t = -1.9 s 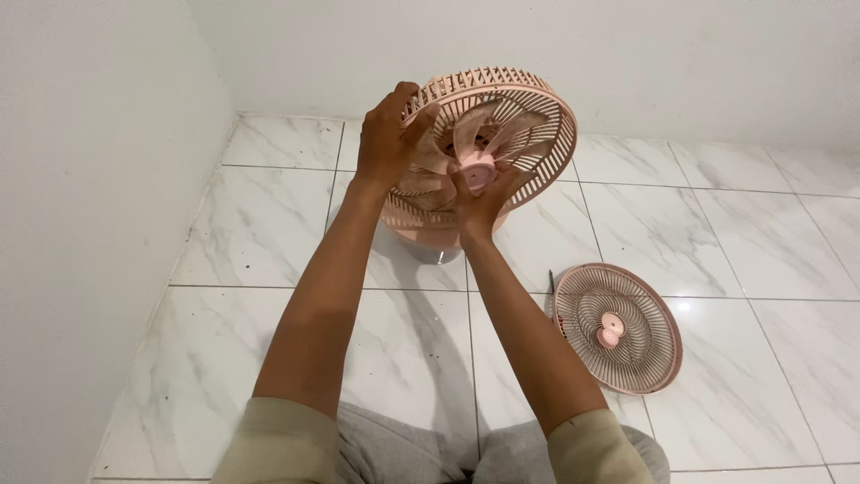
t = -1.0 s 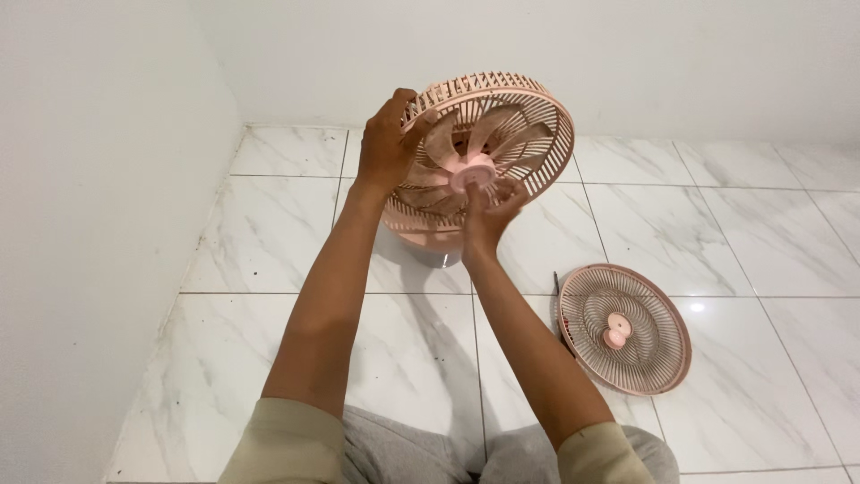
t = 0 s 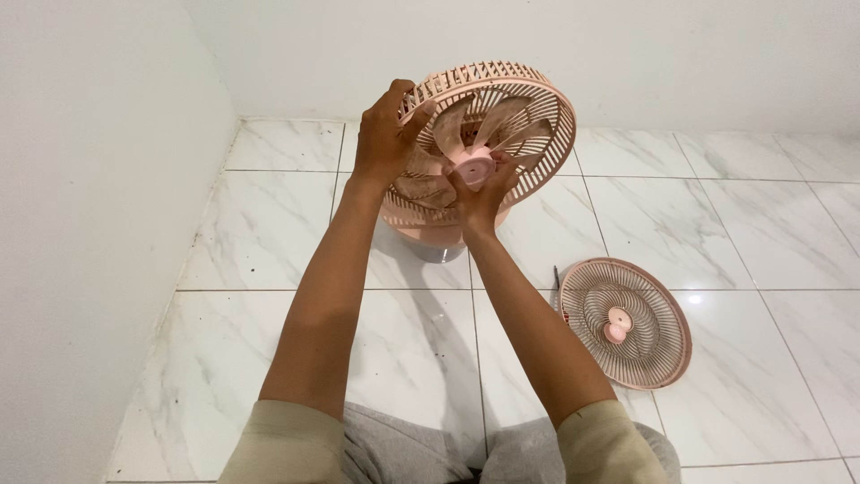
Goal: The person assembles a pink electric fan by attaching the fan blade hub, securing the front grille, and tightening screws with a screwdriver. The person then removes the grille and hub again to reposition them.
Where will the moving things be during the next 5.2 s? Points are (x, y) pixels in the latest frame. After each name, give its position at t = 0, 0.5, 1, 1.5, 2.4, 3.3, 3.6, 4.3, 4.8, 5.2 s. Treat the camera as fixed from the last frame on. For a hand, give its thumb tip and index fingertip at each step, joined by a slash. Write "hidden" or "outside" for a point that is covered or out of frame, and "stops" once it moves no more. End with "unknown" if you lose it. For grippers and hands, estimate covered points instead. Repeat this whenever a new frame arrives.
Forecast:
left hand: (434, 101)/(417, 93) (435, 100)/(418, 90) (436, 104)/(416, 92) (436, 103)/(418, 90) (440, 104)/(423, 93) (444, 105)/(423, 95) (443, 105)/(424, 96) (434, 104)/(419, 88) (394, 218)/(366, 206) (422, 237)/(400, 223)
right hand: (445, 165)/(493, 153) (445, 166)/(490, 148) (466, 171)/(501, 173) (479, 149)/(495, 168) (449, 173)/(478, 148) (453, 179)/(469, 150) (473, 179)/(457, 161) (474, 197)/(475, 162) (490, 224)/(504, 224) (476, 223)/(474, 232)

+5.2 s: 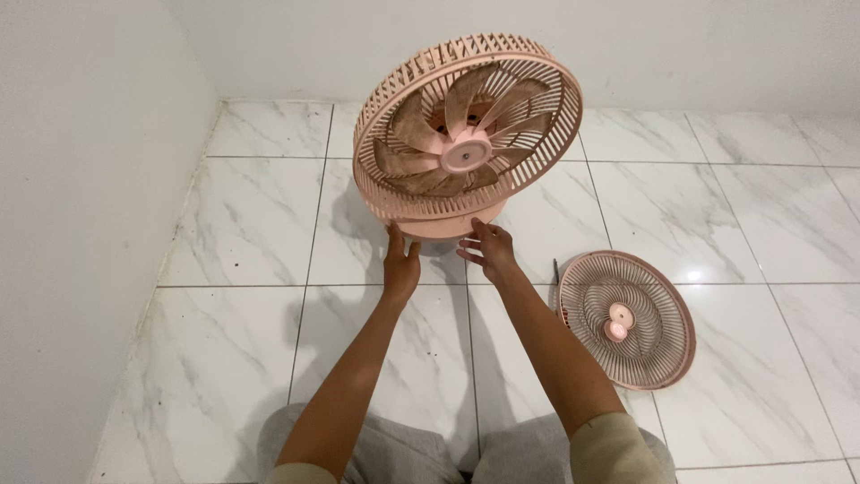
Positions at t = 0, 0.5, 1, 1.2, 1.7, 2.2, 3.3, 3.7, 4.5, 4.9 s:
pink electric fan body: (462, 134) (463, 139) (470, 167) stops
small pink hub cap: (615, 331) (615, 331) (615, 331) (615, 331) (615, 331) (615, 331) (616, 342) (630, 336) (562, 329) (502, 334)
left hand: (416, 235)/(392, 219) (418, 242)/(392, 213) (445, 282)/(430, 240) (457, 290)/(443, 250) (512, 326)/(505, 284) (573, 348)/(575, 310) (619, 357)/(614, 342) (632, 342)/(625, 336) (557, 329)/(557, 324) (491, 338)/(494, 330)
right hand: (475, 219)/(473, 228) (472, 228)/(475, 237) (479, 263)/(503, 237) (496, 275)/(519, 245) (565, 317)/(586, 277) (627, 344)/(651, 316) (620, 349)/(625, 341) (637, 337)/(645, 333) (588, 334)/(582, 330) (524, 337)/(515, 327)

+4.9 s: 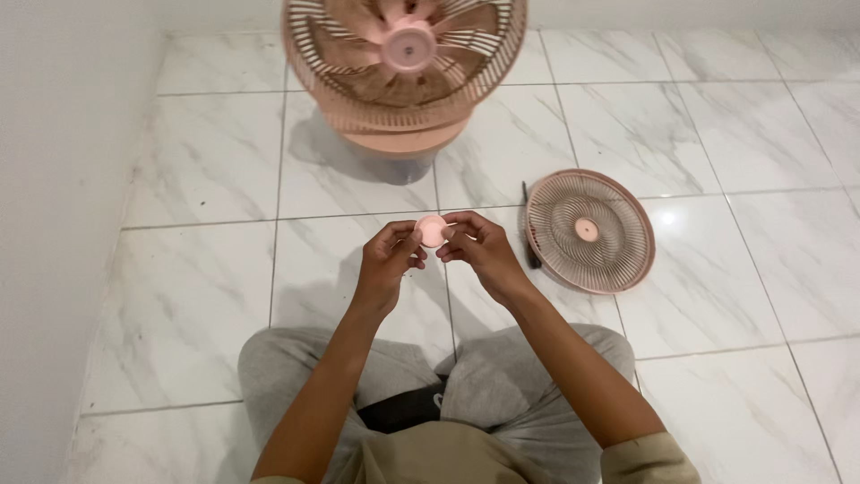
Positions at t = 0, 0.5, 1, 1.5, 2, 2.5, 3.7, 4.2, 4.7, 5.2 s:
pink electric fan body: (403, 60) (403, 60) (403, 60) (403, 60) (403, 60) (403, 60) (403, 60) (402, 43) stops
small pink hub cap: (430, 231) (413, 229) (417, 222) (401, 141) (386, 73) (386, 64) (395, 67) stops
left hand: (417, 233)/(422, 228) (406, 242)/(404, 220) (409, 234)/(404, 217) (391, 153)/(384, 141) (373, 87)/(369, 70) (373, 78)/(369, 62) outside (333, 7)/outside stops
right hand: (446, 229)/(441, 223) (425, 239)/(421, 225) (426, 231)/(427, 216) (411, 147)/(417, 133) (397, 81)/(407, 71) (391, 69)/(401, 69) (381, 65)/(402, 56) (397, 57)/(419, 55) (386, 69)/(403, 54) (397, 57)/(411, 66)

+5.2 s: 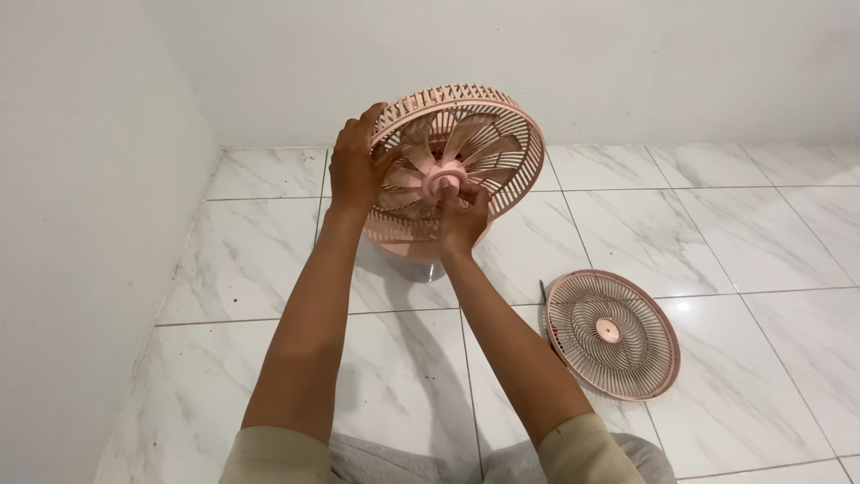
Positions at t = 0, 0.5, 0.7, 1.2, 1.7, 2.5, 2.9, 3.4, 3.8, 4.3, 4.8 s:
right hand: (447, 183)/(458, 190) (448, 182)/(452, 179) (447, 186)/(455, 194) (432, 200)/(451, 180) (446, 182)/(458, 192) (443, 184)/(462, 187) (435, 195)/(450, 177) (454, 181)/(454, 194) (433, 192)/(461, 179) (435, 190)/(460, 178) (444, 185)/(456, 194)

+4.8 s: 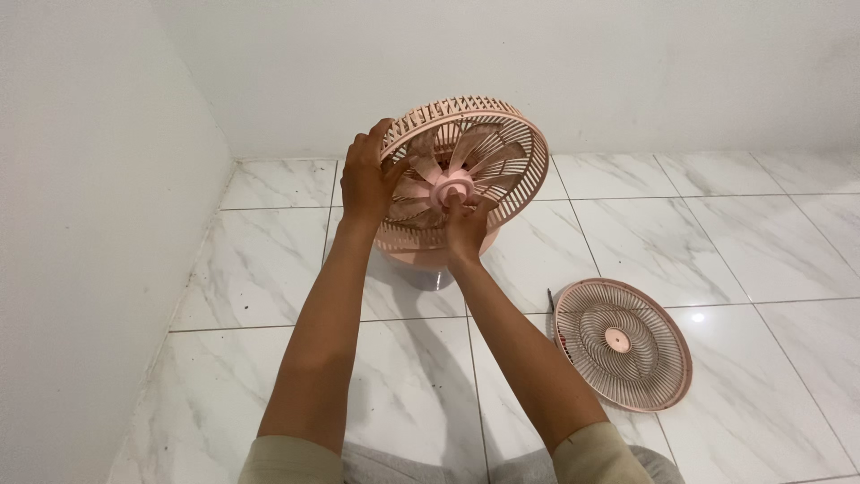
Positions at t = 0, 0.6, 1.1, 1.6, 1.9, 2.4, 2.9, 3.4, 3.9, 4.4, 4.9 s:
pink electric fan body: (451, 179) (451, 180) (452, 182) (448, 183) (452, 177) (469, 198) stops
left hand: (410, 159)/(389, 119) (411, 161)/(388, 120) (409, 161)/(389, 121) (406, 162)/(387, 118) (420, 172)/(379, 126) (457, 261)/(441, 219) (516, 297)/(504, 257) (578, 339)/(573, 301) (557, 356)/(538, 330) (561, 366)/(546, 347) (565, 349)/(550, 331)
right hand: (452, 193)/(464, 202) (445, 199)/(461, 196) (438, 204)/(460, 188) (451, 210)/(471, 190) (477, 227)/(488, 193) (516, 249)/(522, 217) (572, 284)/(578, 253) (647, 336)/(660, 312) (680, 397)/(701, 390) (674, 409)/(683, 407) (691, 399)/(712, 388)

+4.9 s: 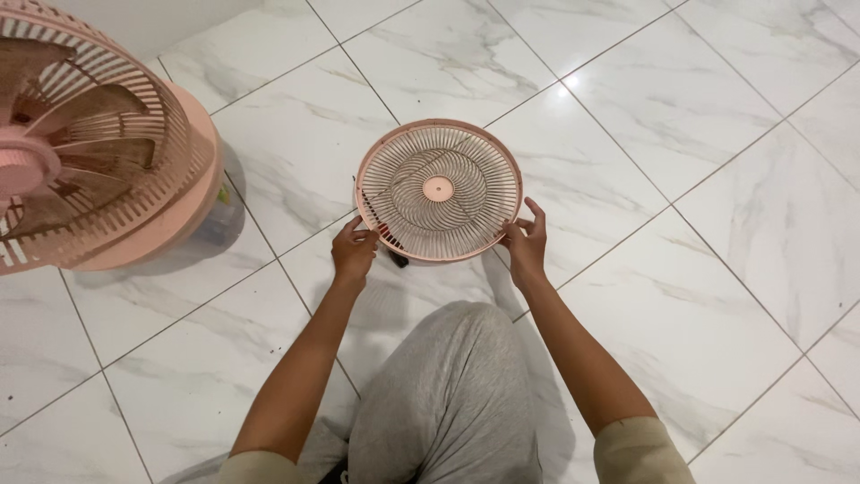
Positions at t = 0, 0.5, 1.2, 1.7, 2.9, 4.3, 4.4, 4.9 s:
round pink front grille: (438, 190) (398, 196) (292, 285) (121, 304) outside (75, 327) (82, 319) (99, 323)
left hand: (379, 231)/(363, 215) (309, 235)/(309, 218) (123, 289)/(172, 293) (58, 372)/(69, 347) outside outside outside outside
right hand: (507, 226)/(526, 202) (488, 224)/(499, 199) (402, 217)/(416, 201) (280, 212)/(305, 202) (170, 311)/(205, 291) (218, 199)/(241, 210) (244, 176)/(250, 205) (251, 170)/(254, 210)

